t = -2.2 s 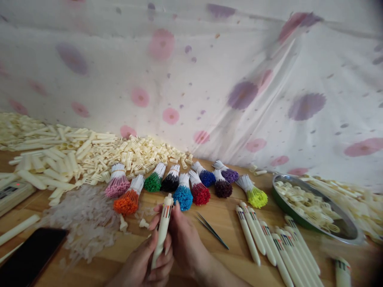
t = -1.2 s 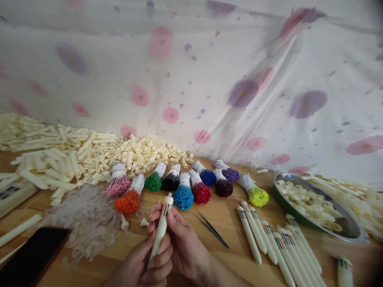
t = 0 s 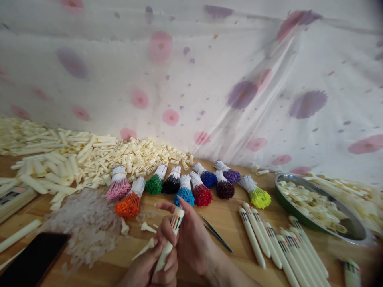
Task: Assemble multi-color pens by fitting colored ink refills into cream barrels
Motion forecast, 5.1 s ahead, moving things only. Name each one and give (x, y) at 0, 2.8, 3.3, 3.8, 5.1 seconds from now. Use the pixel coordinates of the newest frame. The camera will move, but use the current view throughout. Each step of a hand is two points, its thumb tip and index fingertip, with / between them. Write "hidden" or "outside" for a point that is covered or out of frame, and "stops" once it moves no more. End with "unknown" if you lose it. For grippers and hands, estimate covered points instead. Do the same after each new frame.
assembled cream multi-color pen: (169, 242) (242, 244) stops
cream slotted pen barrel: (19, 234) (19, 234) (19, 234) hidden (163, 235)
right hand: (181, 195)/(160, 207) (189, 227)/(188, 228) (183, 233)/(183, 238) (152, 199)/(156, 209) (183, 237)/(173, 229)

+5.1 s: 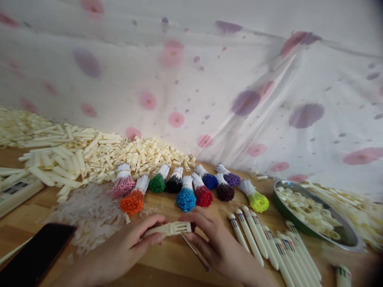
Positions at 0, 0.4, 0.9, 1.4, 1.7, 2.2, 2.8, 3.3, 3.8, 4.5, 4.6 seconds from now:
cream slotted pen barrel: (167, 230) (168, 236) (165, 233) (170, 231) (170, 242) (171, 238) (172, 237) (170, 232) (172, 258) (169, 238) (171, 239)
left hand: (162, 234)/(171, 222) (166, 237)/(171, 238) (167, 236)/(170, 235) (167, 233)/(167, 238) (176, 232)/(170, 250) (174, 243)/(172, 251) (174, 240)/(172, 252) (169, 221)/(164, 247) (175, 236)/(176, 272) (170, 240)/(171, 245) (172, 243)/(173, 248)
right hand: (187, 232)/(178, 224) (184, 229)/(186, 237) (183, 218)/(190, 233) (184, 212)/(192, 230) (184, 222)/(179, 227) (178, 215)/(187, 233) (179, 216)/(186, 234) (180, 213)/(185, 229) (182, 230)/(184, 245) (175, 212)/(178, 232) (176, 215)/(179, 234)

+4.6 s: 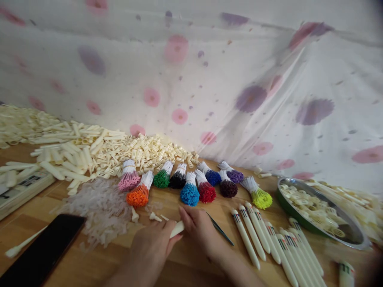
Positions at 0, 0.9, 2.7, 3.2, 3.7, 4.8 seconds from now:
cream slotted pen barrel: (175, 230) (174, 232) (106, 179) (118, 188) (120, 189) (156, 207)
left hand: (176, 234)/(177, 239) (180, 230)/(175, 245) (109, 166)/(114, 176) (123, 171)/(126, 181) (125, 171)/(130, 181) (166, 209)/(166, 209)
right hand: (179, 209)/(182, 227) (180, 211)/(182, 227) (132, 173)/(138, 174) (133, 176)/(137, 172) (138, 194)/(145, 195) (199, 192)/(196, 198)

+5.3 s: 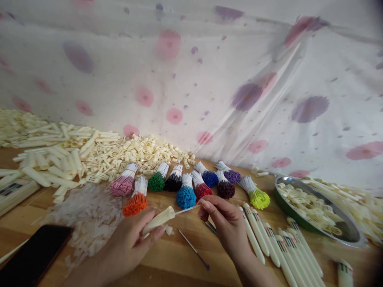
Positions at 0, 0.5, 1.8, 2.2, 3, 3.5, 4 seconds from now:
cream slotted pen barrel: (154, 220) (159, 228) (161, 230) (162, 232) (163, 233) (161, 230) (161, 230)
single pink-tipped refill: (186, 210) (187, 214) (179, 221) (175, 225) hidden hidden hidden
right hand: (202, 202)/(198, 209) (203, 205)/(199, 212) (185, 226)/(185, 223) (187, 229)/(181, 226) (185, 232)/(176, 233) (185, 235)/(175, 223) (173, 238)/(173, 231)

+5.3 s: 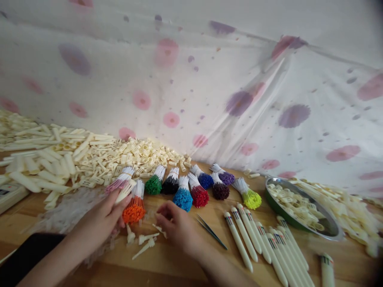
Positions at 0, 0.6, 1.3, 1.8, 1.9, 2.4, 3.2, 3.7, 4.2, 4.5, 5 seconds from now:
cream slotted pen barrel: (123, 195) (127, 202) (127, 201) (116, 204) (115, 203) (118, 210) (147, 215) (152, 221) (158, 231) stops
bundle of orange refills: (135, 205) (138, 195) (137, 195) (132, 193) (131, 193) (134, 193) stops
single orange-tipped refill: hidden hidden hidden hidden hidden hidden (184, 210) (181, 217) (173, 227) (172, 225) (169, 226)
left hand: (130, 198)/(133, 195) (136, 197)/(142, 194) (139, 199)/(138, 196) (134, 194)/(133, 196) (133, 193)/(133, 195) (136, 195)/(137, 193) (148, 218)/(158, 205) (154, 223)/(162, 210) (159, 233)/(168, 225) (159, 230)/(165, 225) (158, 228)/(165, 220)
right hand: (156, 215)/(156, 215) (150, 200)/(150, 206) (140, 205)/(144, 202) (129, 193)/(137, 192) (129, 192)/(137, 191) (132, 206)/(137, 204) (202, 206)/(205, 215) (194, 215)/(197, 223) (178, 221)/(180, 222) (185, 215)/(182, 222) (178, 218)/(182, 223)

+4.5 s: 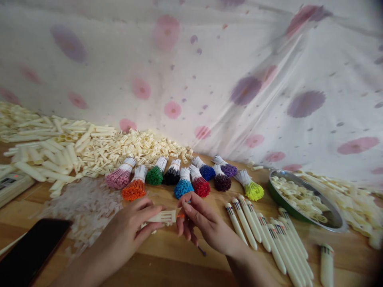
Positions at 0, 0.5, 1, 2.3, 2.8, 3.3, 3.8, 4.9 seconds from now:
cream slotted pen barrel: (158, 218) (158, 217) (159, 221) (158, 220) (154, 212) (133, 193) (132, 186) (148, 207)
left hand: (159, 219)/(166, 214) (158, 216)/(165, 209) (159, 225)/(170, 214) (153, 220)/(164, 212) (148, 213)/(156, 208) (140, 192)/(142, 190) (138, 188)/(138, 184) (157, 195)/(160, 197)
right hand: (185, 204)/(182, 211) (178, 207)/(182, 212) (192, 214)/(184, 213) (175, 222)/(169, 224) (178, 216)/(170, 210) (160, 171)/(161, 169) (157, 172)/(161, 167) unknown

